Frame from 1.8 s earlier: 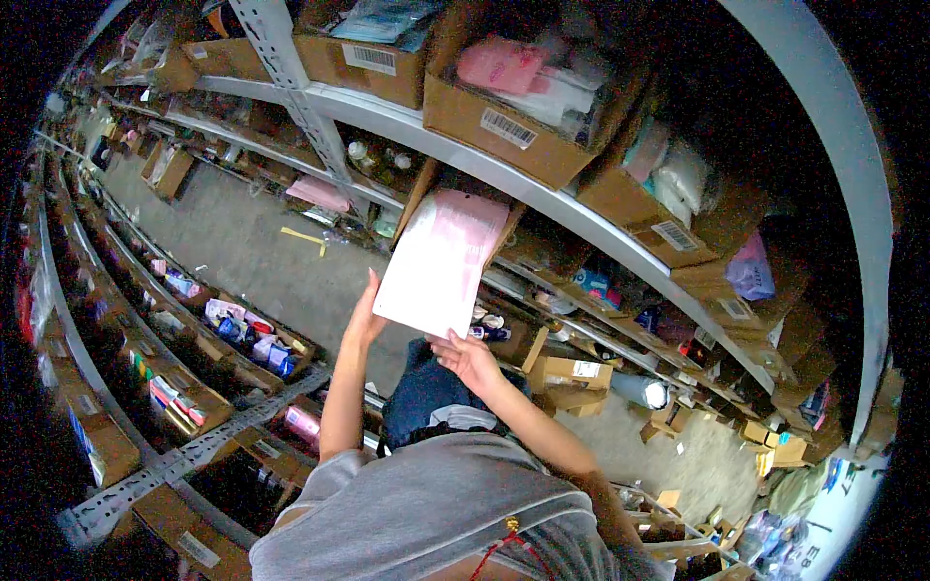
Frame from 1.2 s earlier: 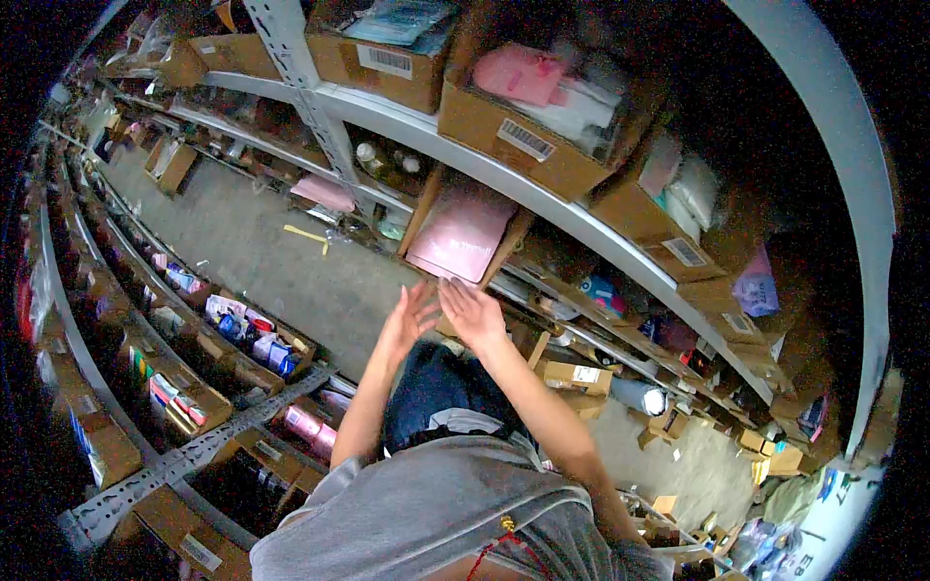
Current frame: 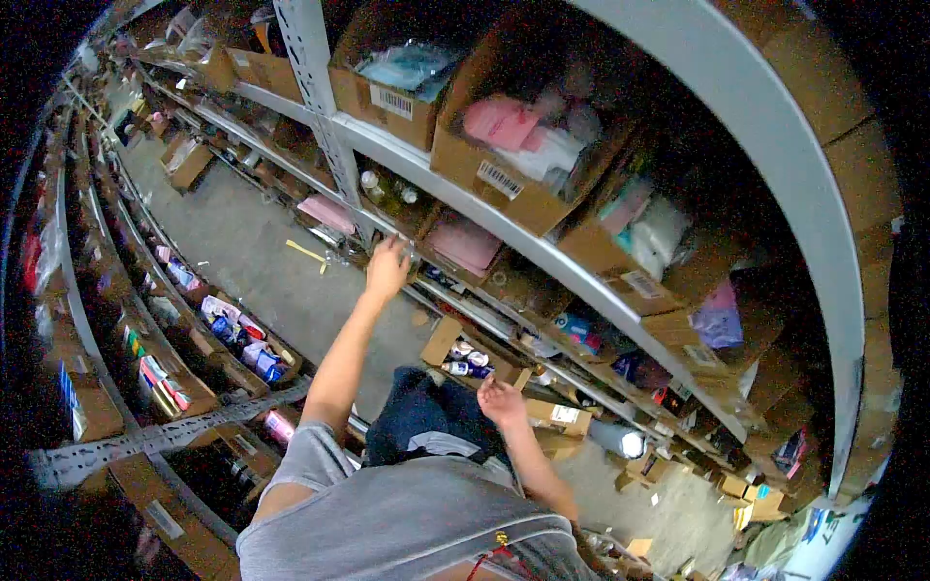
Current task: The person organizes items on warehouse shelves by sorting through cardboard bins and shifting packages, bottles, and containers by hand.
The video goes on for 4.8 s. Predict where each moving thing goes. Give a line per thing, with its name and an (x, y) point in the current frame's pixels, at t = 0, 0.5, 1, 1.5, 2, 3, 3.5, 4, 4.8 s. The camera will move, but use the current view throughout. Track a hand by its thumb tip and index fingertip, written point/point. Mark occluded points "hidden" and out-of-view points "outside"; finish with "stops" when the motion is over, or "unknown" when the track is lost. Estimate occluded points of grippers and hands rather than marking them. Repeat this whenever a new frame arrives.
left hand: (404, 256)/(401, 239) (389, 242)/(388, 217) (368, 224)/(379, 206) (364, 197)/(370, 170) (373, 192)/(373, 176) stops
right hand: (498, 380)/(494, 375) (465, 322)/(457, 315) (406, 214)/(415, 213) (408, 213)/(415, 203) (402, 166)/(415, 159) (436, 167)/(452, 161) (394, 193)/(415, 193) (420, 171)/(427, 161) unknown

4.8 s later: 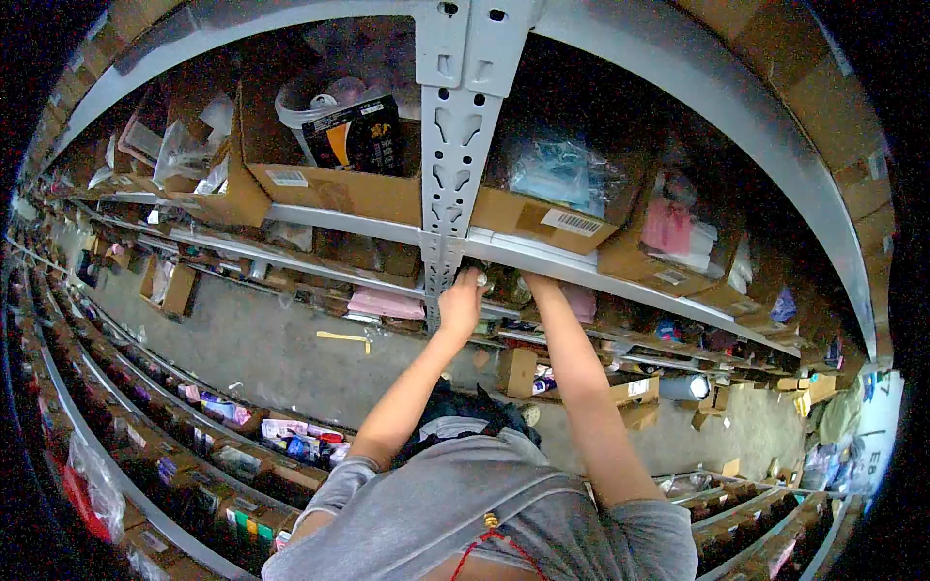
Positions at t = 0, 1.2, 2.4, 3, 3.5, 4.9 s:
yellow bottle with white cap: hidden (508, 302) (522, 321) (531, 335) (532, 335) hidden
left hand: (485, 289)/(475, 273) (512, 299)/(497, 297) (509, 315)/(510, 301) (501, 309)/(500, 292) (518, 335)/(500, 304) unknown

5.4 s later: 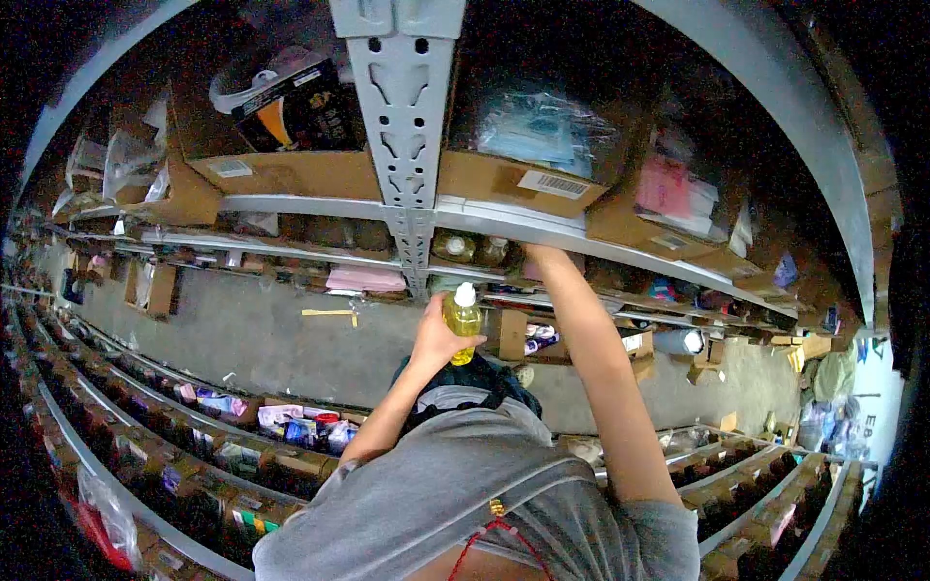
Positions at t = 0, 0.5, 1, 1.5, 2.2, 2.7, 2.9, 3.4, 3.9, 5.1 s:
yellow bottle with white cap: (462, 324) (460, 326) (463, 337) (467, 341) (471, 336) (460, 333) (462, 337) (468, 329) (453, 332) (502, 267)
yellow bottle with white cap: hidden hidden hidden hidden (525, 291) (530, 260) (522, 258) (521, 274) hidden hidden
left hand: (481, 338)/(448, 295) (480, 338)/(444, 293) (478, 354)/(446, 310) (482, 360)/(453, 314) (487, 354)/(463, 308) (479, 350)/(449, 306) (481, 352)/(452, 308) (485, 348)/(459, 302) (473, 345)/(438, 305) (517, 255)/(491, 233)
right hand: (492, 212)/(495, 193) (498, 199)/(507, 183) (508, 195)/(517, 178) (504, 214)/(510, 193) (523, 307)/(519, 284) (510, 255)/(530, 249) (500, 258)/(525, 259) (531, 263)/(550, 254) (537, 205)/(534, 198) (532, 225)/(524, 225)

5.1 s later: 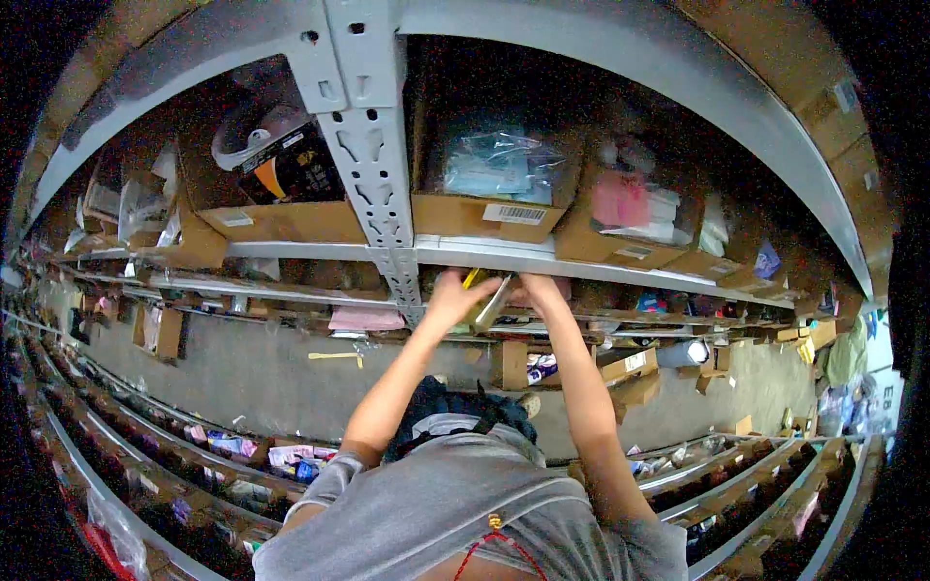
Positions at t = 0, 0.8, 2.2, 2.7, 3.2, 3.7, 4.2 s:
left hand: (498, 284)/(474, 266) (452, 337)/(454, 329) (565, 367)/(553, 365) (612, 370)/(599, 369) (628, 374)/(616, 375) (622, 380)/(612, 379) (651, 382)/(648, 369)
right hand: (511, 254)/(505, 256) (505, 235)/(500, 227) (587, 435)/(585, 438) (616, 431)/(612, 435) (639, 425)/(635, 429) (639, 418)/(636, 419) (645, 382)/(648, 380)

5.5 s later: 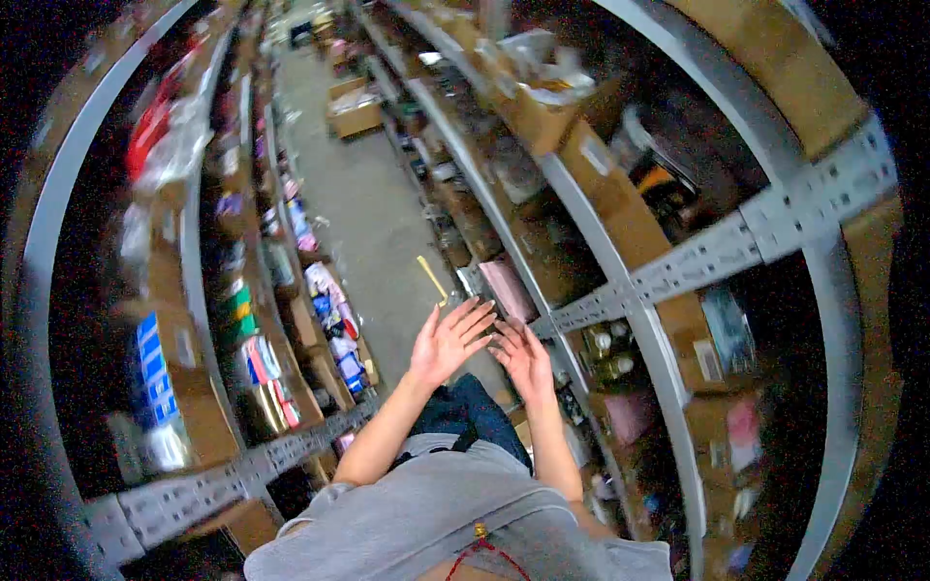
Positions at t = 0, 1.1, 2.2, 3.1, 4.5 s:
black and orange box: (661, 189) (661, 189) (661, 189) (661, 189) (684, 187)
left hand: (433, 303)/(475, 298) (390, 288)/(412, 278) (394, 169)/(416, 170) (471, 115)/(482, 130) (439, 144)/(447, 158)
right hand: (529, 329)/(508, 318) (493, 281)/(481, 282) (494, 207)/(498, 207) (511, 182)/(517, 188) (696, 214)/(719, 197)

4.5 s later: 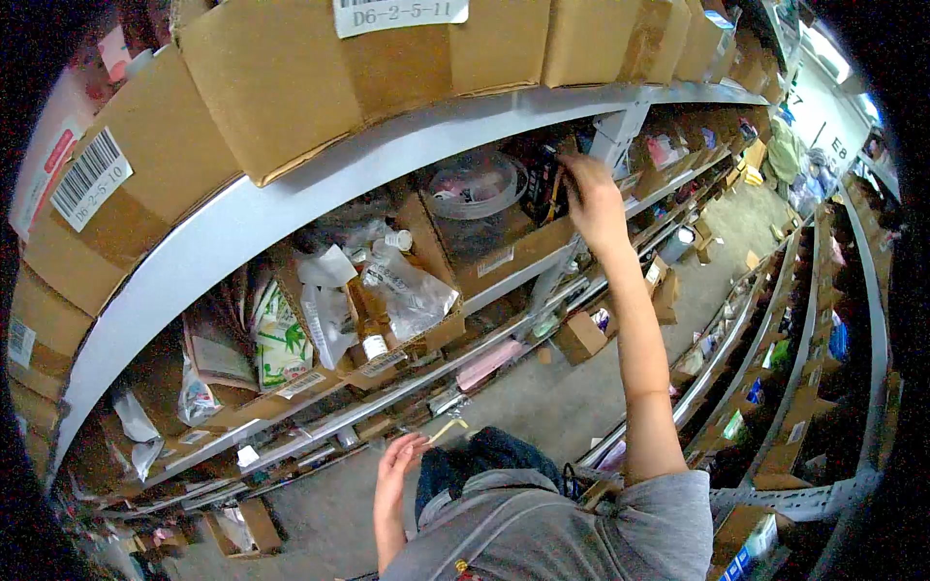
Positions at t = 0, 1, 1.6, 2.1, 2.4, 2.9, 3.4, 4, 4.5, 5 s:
black and orange box: (546, 182) (560, 169) (560, 169) (560, 169) (560, 169) (560, 169) (560, 169) (560, 169) (560, 169) hidden
clear round plastic tub: (474, 196) (483, 194) (507, 191) (505, 193) stops
left hand: (410, 447)/(417, 436) (428, 443)/(434, 433) (443, 437)/(448, 429) (441, 441)/(447, 433) (437, 439)/(443, 432) (451, 436)/(456, 427) (449, 447)/(454, 438) (453, 435)/(458, 427) (456, 434)/(457, 427) (401, 428)/(396, 410)
right hand: (574, 180)/(568, 153) (517, 211)/(519, 190) (549, 235)/(548, 200) (546, 224)/(540, 207) (541, 229)/(532, 202) (475, 172)/(482, 157) (413, 141)/(419, 125) (457, 170)/(449, 165) (446, 307)/(456, 291) (435, 342)/(430, 322)

